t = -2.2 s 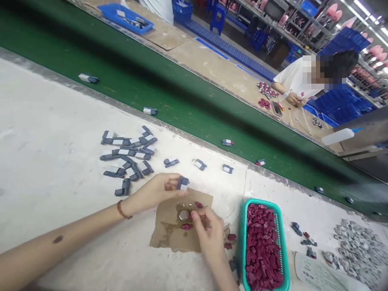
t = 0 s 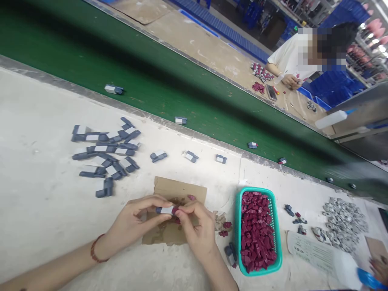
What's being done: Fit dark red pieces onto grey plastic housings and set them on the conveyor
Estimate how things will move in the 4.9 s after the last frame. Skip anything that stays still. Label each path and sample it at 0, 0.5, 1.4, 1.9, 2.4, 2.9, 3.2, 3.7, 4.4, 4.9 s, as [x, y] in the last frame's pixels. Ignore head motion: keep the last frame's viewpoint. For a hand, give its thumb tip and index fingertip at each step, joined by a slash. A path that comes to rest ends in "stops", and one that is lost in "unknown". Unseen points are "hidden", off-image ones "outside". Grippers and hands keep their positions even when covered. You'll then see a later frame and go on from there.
grey plastic housing: [165, 210] [207, 157] [221, 137] stops
grey plastic housing: [181, 120] [181, 120] [206, 129] [168, 161] [149, 192] [148, 194] [147, 194] [155, 204] [159, 213] [189, 146]
dark red piece: [175, 210] [215, 159] [228, 138] stops
dark red piece: hidden hidden [239, 223] [196, 205] [178, 203] [161, 208] [166, 205] [171, 204] [169, 212] [200, 147]
left hand: [169, 213]/[171, 209] [205, 154]/[203, 151] [205, 133]/[205, 129] [172, 158]/[172, 158] [167, 193]/[172, 187] [164, 197]/[172, 194] [166, 198]/[174, 195] [170, 208]/[178, 203] [172, 215]/[179, 211] [190, 144]/[191, 140]
right hand: [181, 209]/[178, 217] [256, 216]/[250, 209] [238, 209]/[233, 207] [204, 194]/[197, 192] [190, 199]/[186, 206] [178, 207]/[174, 216] [179, 206]/[176, 217] [188, 197]/[187, 207] [179, 207]/[175, 216] [252, 211]/[244, 204]

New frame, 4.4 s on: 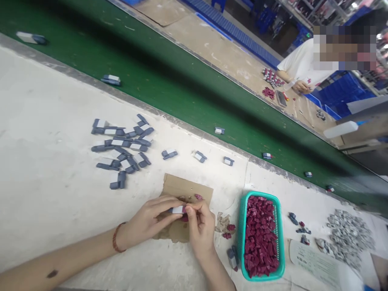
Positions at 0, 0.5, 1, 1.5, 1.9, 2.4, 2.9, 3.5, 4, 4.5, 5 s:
grey plastic housing: [176, 210] [218, 153] [285, 161] stops
grey plastic housing: [219, 130] [219, 130] [235, 140] [226, 142] [185, 175] [178, 191] [179, 202] [177, 202] [200, 211] [248, 146] [257, 148]
grey plastic housing: [112, 79] [112, 79] [112, 79] [112, 79] [112, 79] [112, 79] [112, 79] [112, 79] [112, 79] [112, 79] [219, 135]
dark red piece: [185, 210] [230, 156] [289, 164] stops
dark red piece: hidden hidden [280, 233] [255, 236] [184, 218] [179, 209] [191, 200] [184, 202] [214, 217] [265, 154] [265, 152]
left hand: [180, 213]/[187, 210] [201, 146]/[201, 142] [238, 146]/[242, 140] [239, 150]/[233, 148] [187, 172]/[187, 170] [178, 192]/[183, 185] [183, 208]/[178, 200] [183, 209]/[179, 203] [197, 213]/[196, 207] [241, 144]/[241, 141] [217, 131]/[217, 131]
right hand: [188, 206]/[183, 214] [257, 216]/[249, 209] [264, 222]/[258, 216] [235, 223]/[235, 219] [188, 211]/[179, 209] [187, 210]/[178, 211] [196, 204]/[195, 202] [189, 205]/[185, 204] [215, 215]/[208, 214] [259, 219]/[255, 218] [257, 216]/[252, 212]

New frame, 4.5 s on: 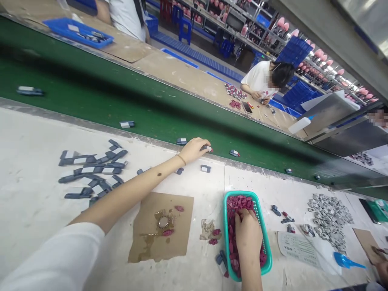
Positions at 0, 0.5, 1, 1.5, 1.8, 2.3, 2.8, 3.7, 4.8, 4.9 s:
grey plastic housing: [182, 141] [184, 142] [152, 189] [145, 195] [145, 193] [146, 200] [148, 209] [169, 209] [193, 146] [193, 146]
grey plastic housing: [127, 124] [127, 124] [127, 124] [127, 124] [127, 124] [127, 124] [127, 124] [127, 124] [195, 155] [179, 162]
dark red piece: hidden [230, 210] [166, 207] [152, 215] [154, 213] [166, 205] [154, 206] [178, 207] [199, 147] [199, 147]
dark red piece: hidden hidden hidden hidden hidden hidden hidden hidden [214, 214] [199, 214]
left hand: [211, 149]/[210, 146] [187, 141]/[189, 141] [159, 193]/[159, 188] [151, 196]/[155, 190] [150, 193]/[158, 188] [152, 203]/[161, 200] [153, 207]/[163, 216] [168, 210]/[177, 207] [198, 150]/[195, 156] [188, 157]/[182, 162]
right hand: [239, 214]/[235, 214] [231, 209]/[229, 207] [174, 211]/[172, 210] [164, 218]/[156, 223] [164, 219]/[156, 223] [175, 209]/[175, 210] [166, 211]/[163, 212] [197, 216]/[188, 215] [217, 216]/[213, 214] [201, 216]/[196, 215]

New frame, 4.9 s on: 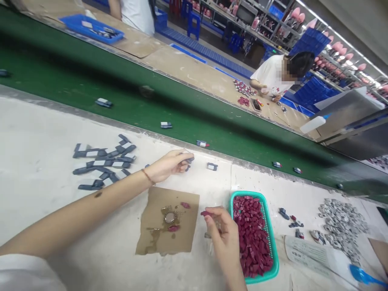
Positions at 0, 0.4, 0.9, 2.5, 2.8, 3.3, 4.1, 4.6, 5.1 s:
grey plastic housing: [188, 159] [126, 176] [137, 189] [184, 199] [195, 147] [210, 145] stops
grey plastic housing: [166, 124] [166, 124] [166, 124] [166, 124] [166, 124] [228, 149] [157, 181] [138, 190] [145, 203]
dark red piece: [206, 213] [159, 213] [165, 207] [190, 201] [198, 146] [202, 146] [210, 143] stops
dark red piece: hidden hidden hidden hidden hidden hidden [171, 212] [154, 207] [156, 200]
left hand: [196, 155]/[190, 159] [157, 183]/[161, 182] [162, 199]/[161, 195] [179, 204]/[180, 206] [192, 148]/[191, 144] [221, 151]/[223, 147] [170, 178]/[168, 184] [158, 197]/[166, 191] [159, 210]/[170, 207]
right hand: [208, 216]/[203, 214] [172, 215]/[164, 220] [178, 212]/[171, 215] [192, 215]/[186, 208] [248, 216]/[240, 211] [248, 216]/[244, 218] [180, 216]/[173, 215] [172, 218]/[161, 216] [177, 211]/[174, 211]

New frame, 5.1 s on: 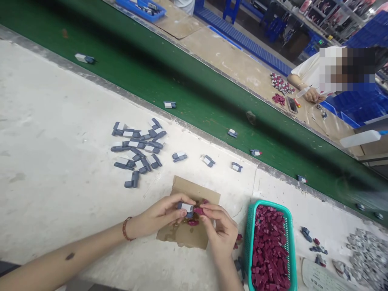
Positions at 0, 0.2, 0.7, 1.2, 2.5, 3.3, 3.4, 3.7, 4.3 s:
grey plastic housing: [186, 209] [186, 210] [192, 212] [231, 175] [315, 178] stops
grey plastic housing: [232, 133] [232, 133] [232, 133] [232, 133] [222, 173] [185, 205] [186, 209] [186, 213] [184, 222]
dark red piece: [198, 211] [197, 209] [208, 215] [254, 183] [266, 151] stops
dark red piece: hidden hidden hidden hidden [205, 218] [200, 215] [204, 216] [200, 219] [192, 221]
left hand: [186, 209]/[194, 205] [188, 211]/[195, 207] [192, 214]/[195, 212] [225, 176]/[222, 169] [214, 178]/[215, 168] [189, 208]/[192, 198] [190, 208]/[195, 204] unknown
right hand: [203, 214]/[200, 213] [201, 213]/[197, 213] [202, 220]/[192, 213] [274, 235]/[267, 226] [204, 223]/[195, 217] [205, 216]/[200, 215] [208, 217]/[205, 216] [205, 220]/[200, 219] [197, 225]/[189, 220]

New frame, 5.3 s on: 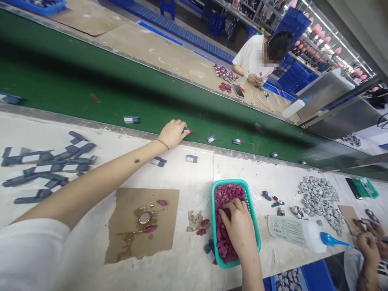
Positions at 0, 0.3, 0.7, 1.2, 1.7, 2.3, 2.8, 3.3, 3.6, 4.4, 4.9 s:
grey plastic housing: [211, 139] [211, 139] [208, 143] [202, 151] [132, 191] [134, 212] [122, 223] [119, 228] [158, 169] [190, 131] [190, 131]
grey plastic housing: [131, 120] [131, 120] [131, 120] [131, 120] [131, 120] [131, 120] [131, 120] [131, 120] [131, 120] [150, 156] [164, 182]
dark red piece: hidden hidden [219, 204] [152, 211] [117, 214] [113, 210] [93, 220] [107, 226] [165, 168] [193, 126] [193, 126]
left hand: [192, 133]/[191, 127] [213, 144]/[213, 137] [226, 146]/[226, 140] [199, 140]/[201, 152] [120, 192]/[125, 195] [113, 211]/[130, 221] [112, 215]/[118, 240] [129, 217]/[125, 245] [169, 172]/[169, 172] [225, 146]/[225, 141] [163, 179]/[158, 178]
right hand: [224, 205]/[221, 211] [225, 206]/[220, 211] [222, 205]/[216, 200] [167, 211]/[162, 211] [141, 219]/[128, 217] [141, 209]/[144, 207] [128, 217]/[127, 218] [130, 225]/[123, 229] [216, 198]/[212, 193] [232, 189]/[229, 182] [177, 213]/[180, 216]

